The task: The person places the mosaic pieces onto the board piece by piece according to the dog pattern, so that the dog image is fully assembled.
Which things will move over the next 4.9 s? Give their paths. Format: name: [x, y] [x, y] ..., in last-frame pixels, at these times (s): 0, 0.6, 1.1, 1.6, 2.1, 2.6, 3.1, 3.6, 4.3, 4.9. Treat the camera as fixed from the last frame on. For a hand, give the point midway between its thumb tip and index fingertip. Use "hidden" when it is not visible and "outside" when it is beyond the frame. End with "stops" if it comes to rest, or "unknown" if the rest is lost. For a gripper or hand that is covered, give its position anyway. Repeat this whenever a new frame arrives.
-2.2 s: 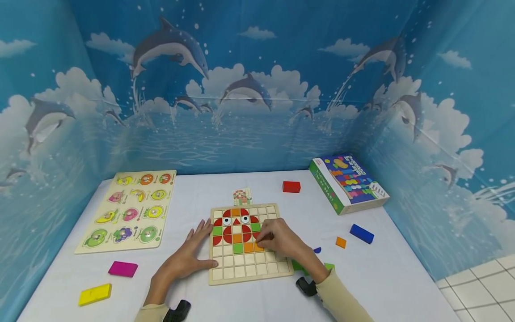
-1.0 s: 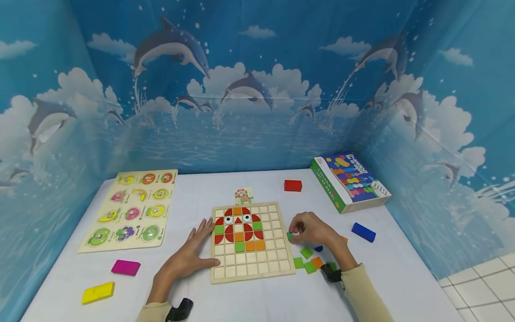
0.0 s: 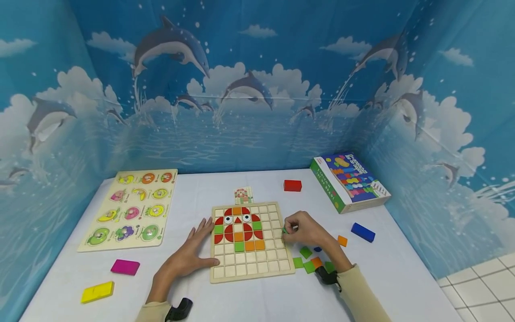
teal quarter-circle mosaic tile: [285, 231] [268, 242] stops
right hand: [293, 238] [276, 244] [276, 245] [279, 246] [279, 246] [276, 246] [279, 241] [315, 240] [321, 245] [319, 243]

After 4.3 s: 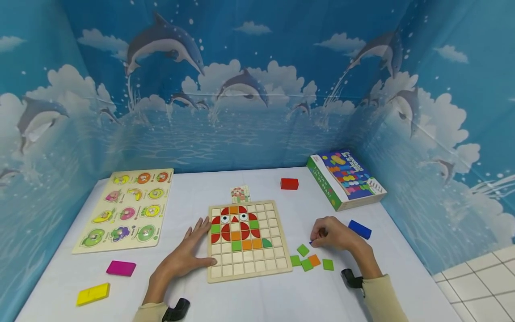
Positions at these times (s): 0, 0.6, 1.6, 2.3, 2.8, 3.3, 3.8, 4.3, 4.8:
blue semicircle mosaic tile: [312, 242] [310, 239] [281, 240] [277, 242] stops
right hand: [318, 243] [316, 241] [287, 239] [281, 241] [283, 243] [281, 242] [282, 244] [287, 240] [286, 239]

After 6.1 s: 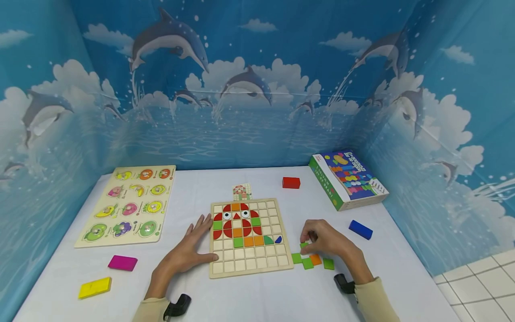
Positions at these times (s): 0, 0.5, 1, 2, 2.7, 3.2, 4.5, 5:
green square mosaic tile: [304, 247] [289, 242] [240, 253] stops
orange square mosaic tile: [315, 259] [315, 259] [315, 259] [315, 259] [315, 259] [316, 260] [253, 251] [250, 253]
right hand: [308, 248] [294, 239] [247, 252] [256, 249] [318, 260] [322, 262] [261, 249] [256, 253]

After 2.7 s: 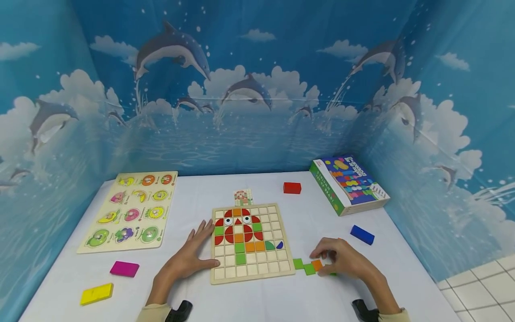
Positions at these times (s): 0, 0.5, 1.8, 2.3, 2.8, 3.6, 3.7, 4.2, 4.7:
orange square mosaic tile: [317, 266] [317, 265] [254, 256] stops
orange square mosaic tile: [341, 242] [341, 242] [341, 242] [341, 242] [341, 242] [341, 242] [341, 242] [339, 243] [331, 243]
blue rectangular block: [362, 234] [362, 234] [362, 234] [362, 234] [362, 234] [362, 234] [362, 234] [368, 235] [373, 236]
right hand: [320, 265] [324, 267] [262, 253] [257, 258] [262, 257] [336, 237] [338, 238] [347, 245] [338, 246]

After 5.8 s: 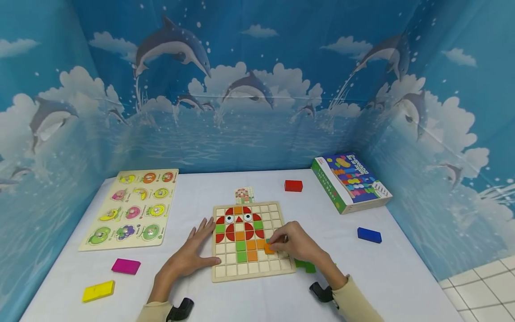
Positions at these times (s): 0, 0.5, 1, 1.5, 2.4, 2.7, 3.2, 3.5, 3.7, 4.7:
green square mosaic tile: [299, 264] [299, 264] [299, 264] [299, 264] [299, 262] [299, 260] [294, 256] [277, 253] [273, 254] [272, 254]
right hand: [277, 248] [269, 254] [272, 252] [300, 256] [306, 262] [306, 260] [301, 253] [285, 249] [281, 251] [279, 249]

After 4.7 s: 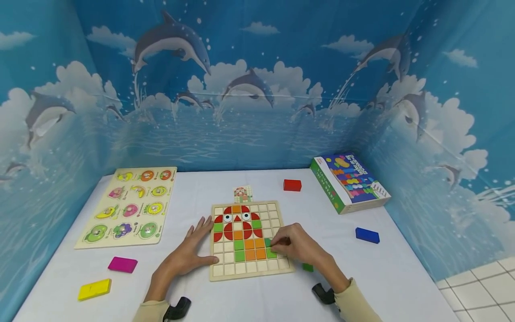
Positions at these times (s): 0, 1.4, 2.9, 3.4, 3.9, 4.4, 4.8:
green square mosaic tile: [307, 267] [308, 265] [261, 266] [243, 267] stops
right hand: [278, 248] [314, 265] [267, 262] [250, 265] [247, 265] [255, 264] [286, 260]

